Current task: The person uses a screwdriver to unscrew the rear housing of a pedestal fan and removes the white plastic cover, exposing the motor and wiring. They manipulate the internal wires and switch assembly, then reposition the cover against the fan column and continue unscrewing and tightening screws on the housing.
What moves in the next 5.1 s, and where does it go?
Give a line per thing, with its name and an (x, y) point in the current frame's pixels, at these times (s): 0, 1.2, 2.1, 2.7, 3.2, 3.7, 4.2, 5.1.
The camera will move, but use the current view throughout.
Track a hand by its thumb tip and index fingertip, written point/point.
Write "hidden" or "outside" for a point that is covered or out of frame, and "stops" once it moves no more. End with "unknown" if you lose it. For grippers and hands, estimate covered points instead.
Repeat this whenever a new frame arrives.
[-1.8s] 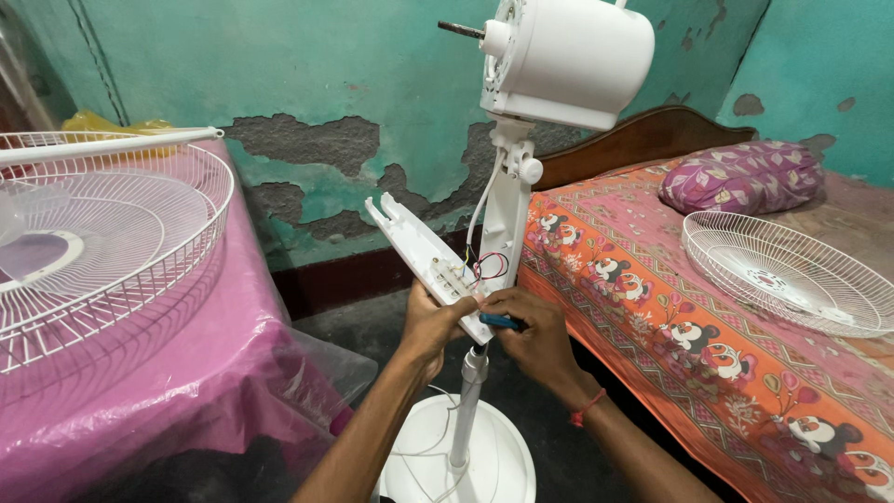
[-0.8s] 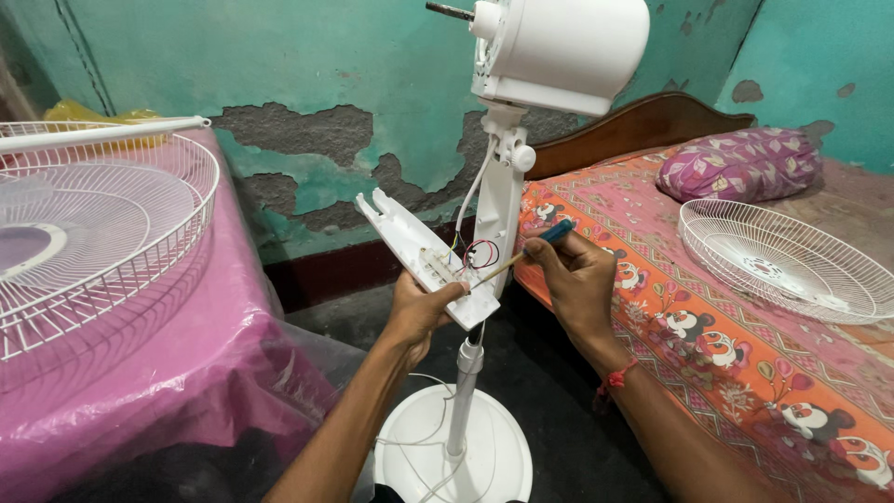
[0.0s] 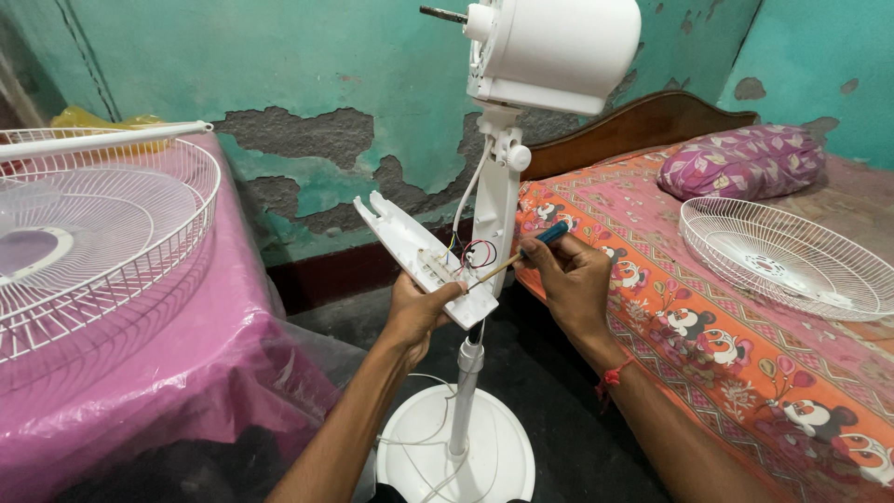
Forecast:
blue-handled screwdriver: (521, 254) (502, 264) (528, 257) (537, 250) (518, 252) (505, 250) (499, 254) (530, 263)
white plastic switch cover: (425, 258) (414, 250) (437, 253) (448, 248) (434, 253) (425, 248) (415, 248) (414, 243)
left hand: (463, 286)/(447, 265) (457, 286)/(435, 261) (478, 289)/(459, 265) (485, 284)/(463, 258) (474, 287)/(452, 265) (465, 285)/(443, 260) (455, 285)/(434, 264) (419, 263)/(436, 252)
right hand: (526, 244)/(524, 246) (538, 230)/(531, 219) (545, 212)/(543, 201) (541, 222)/(544, 202) (524, 215)/(537, 209) (523, 217)/(527, 216) (529, 220)/(514, 205) (564, 222)/(547, 220)

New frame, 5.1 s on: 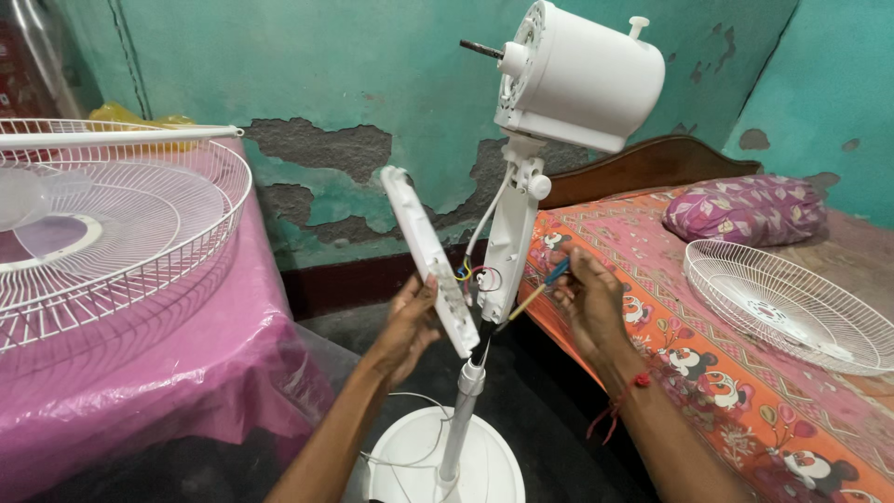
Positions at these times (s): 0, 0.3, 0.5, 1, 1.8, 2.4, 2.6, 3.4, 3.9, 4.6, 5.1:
blue-handled screwdriver: (541, 289) (575, 314) (548, 303) (513, 328) (530, 302) (527, 276) (524, 280) (540, 293) (545, 298) stops
white plastic switch cover: (430, 260) (429, 247) (429, 240) (453, 244) (461, 256) (469, 263) (473, 265) (477, 261) (470, 253) (489, 247) (499, 245)
left hand: (434, 280)/(450, 270) (434, 271)/(440, 268) (424, 254)/(443, 255) (439, 252)/(467, 257) (452, 258)/(475, 267) (460, 262)/(487, 273) (461, 263)/(492, 273) (479, 262)/(492, 272) (472, 262)/(478, 270) (500, 283)/(483, 245) (513, 281)/(488, 241)
right hand: (577, 251)/(560, 249) (576, 260)/(556, 262) (518, 297)/(516, 289) (491, 329)/(496, 306) (505, 292)/(515, 266) (505, 267)/(526, 281) (504, 271)/(525, 281) (518, 287)/(515, 274) (523, 293)/(521, 275) (520, 298)/(520, 277) (522, 300)/(520, 282)

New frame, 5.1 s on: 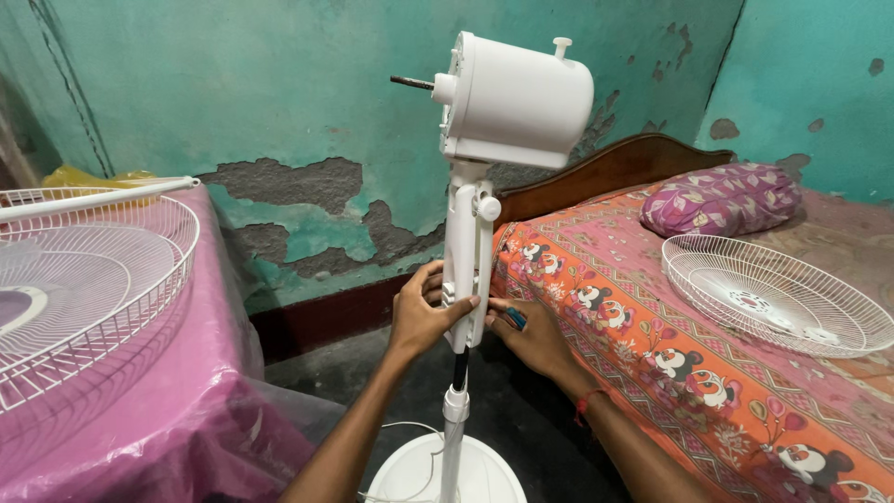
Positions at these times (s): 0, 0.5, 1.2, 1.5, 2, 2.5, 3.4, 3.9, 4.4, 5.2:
blue-handled screwdriver: (515, 319) (499, 232) (492, 240) (491, 242) (493, 240) (487, 246) (469, 488) (510, 323) (493, 339) (490, 341)
left hand: (476, 304)/(449, 265) (479, 301)/(450, 262) (482, 292)/(456, 260) (481, 287)/(448, 255) (483, 287)/(457, 255) (482, 285)/(458, 258) (411, 255)/(455, 254) (477, 293)/(458, 262) (474, 299)/(462, 268) (472, 298)/(463, 266)
right hand: (490, 321)/(487, 302) (464, 231)/(467, 225) (457, 232)/(477, 222) (454, 234)/(477, 224) (452, 238)/(476, 225) (452, 249)/(478, 224) (442, 451)/(411, 488) (473, 339)/(493, 291) (458, 349)/(479, 294) (454, 348)/(481, 293)

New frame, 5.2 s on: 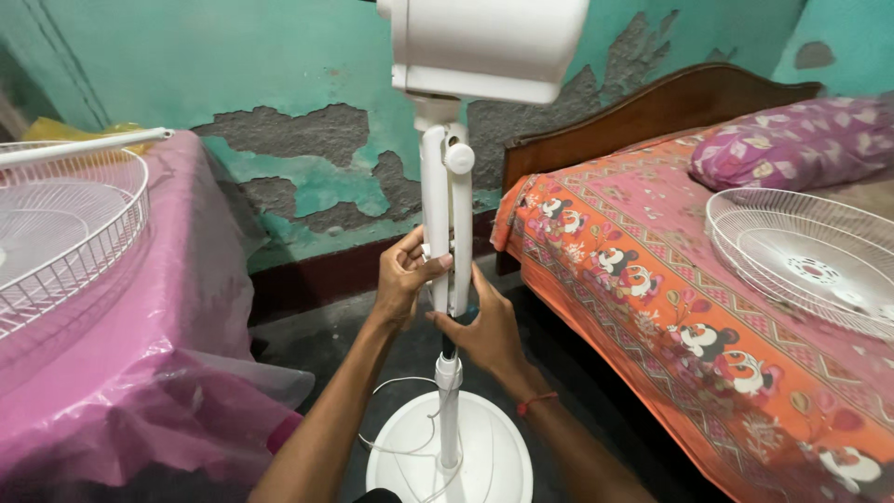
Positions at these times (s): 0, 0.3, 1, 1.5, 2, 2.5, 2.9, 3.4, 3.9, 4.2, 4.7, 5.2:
blue-handled screwdriver: (471, 310) (468, 310) (501, 259) (474, 151) (476, 155) (489, 196) (504, 208) (513, 192) (511, 193) (505, 213) (482, 229) (501, 220)
white plastic switch cover: (437, 219) (438, 220) (442, 222) (436, 222) (433, 214) (445, 206) (460, 221) (463, 219) (459, 221) (453, 222) (451, 221) (465, 216)
white pedestal fan: (455, 221) (455, 220) (459, 220) (448, 215) (445, 208) (455, 200) (465, 208) (458, 209) (457, 210) (451, 211) (451, 209) (465, 204)
left hand: (449, 263)/(445, 225) (456, 253)/(447, 226) (459, 237)/(448, 227) (460, 240)/(443, 226) (459, 243)/(426, 221) (471, 244)/(418, 223) (441, 295)/(441, 261) (430, 294)/(417, 257) (409, 280)/(409, 275) (408, 276)/(412, 263) (433, 294)/(420, 268) (437, 290)/(425, 266)
right hand: (429, 317)/(464, 256) (437, 306)/(460, 256) (459, 250)/(470, 211) (420, 135)/(450, 149) (422, 142)/(444, 153) (434, 201)/(455, 188) (468, 203)/(472, 192) (488, 197)/(499, 202) (483, 195)/(495, 202) (472, 199)/(477, 210) (451, 204)/(464, 215) (476, 202)/(483, 218)

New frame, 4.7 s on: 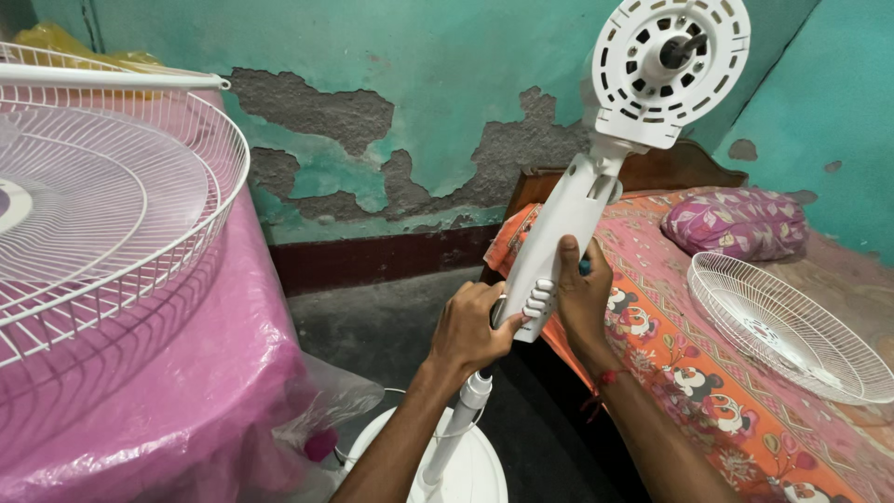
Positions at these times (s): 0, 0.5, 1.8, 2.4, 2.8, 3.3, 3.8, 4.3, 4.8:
blue-handled screwdriver: (584, 265) (585, 257) hidden (683, 326) (715, 272) (695, 265) (676, 245) (670, 241) (641, 218)
white plastic switch cover: (553, 251) (554, 247) (553, 187) hidden hidden hidden hidden hidden hidden
left hand: (523, 319)/(508, 291) (521, 315)/(507, 288) (609, 241)/(549, 204) (570, 243)/(598, 199) (593, 236)/(568, 214) (594, 229)/(564, 213) (594, 228)/(563, 213) (593, 228)/(563, 215) (591, 218)/(557, 206)
right hand: (568, 237)/(555, 246) (572, 237)/(555, 249) (550, 261)/(574, 247) (729, 284)/(666, 298) (717, 271)/(715, 260) (693, 264)/(696, 255) (675, 253)/(678, 245) (668, 248)/(673, 240) (641, 224)/(648, 238)

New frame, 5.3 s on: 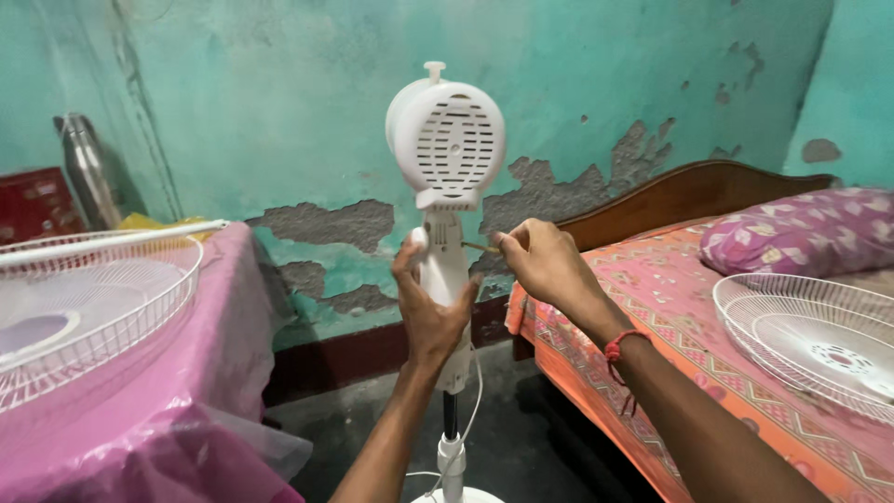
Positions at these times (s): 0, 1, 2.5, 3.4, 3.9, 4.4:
blue-handled screwdriver: (492, 250) (500, 255) (505, 248) (502, 247) (473, 260) (518, 286)
left hand: (482, 271)/(419, 240) (492, 257)/(476, 247) (486, 252)/(482, 244) (469, 264)/(455, 253) (468, 266)/(462, 252) (467, 266)/(464, 248)
right hand: (498, 236)/(514, 247) (510, 255)/(531, 268) (510, 237)/(526, 261) (512, 226)/(534, 272) (475, 282)/(490, 277) (519, 298)/(530, 285)

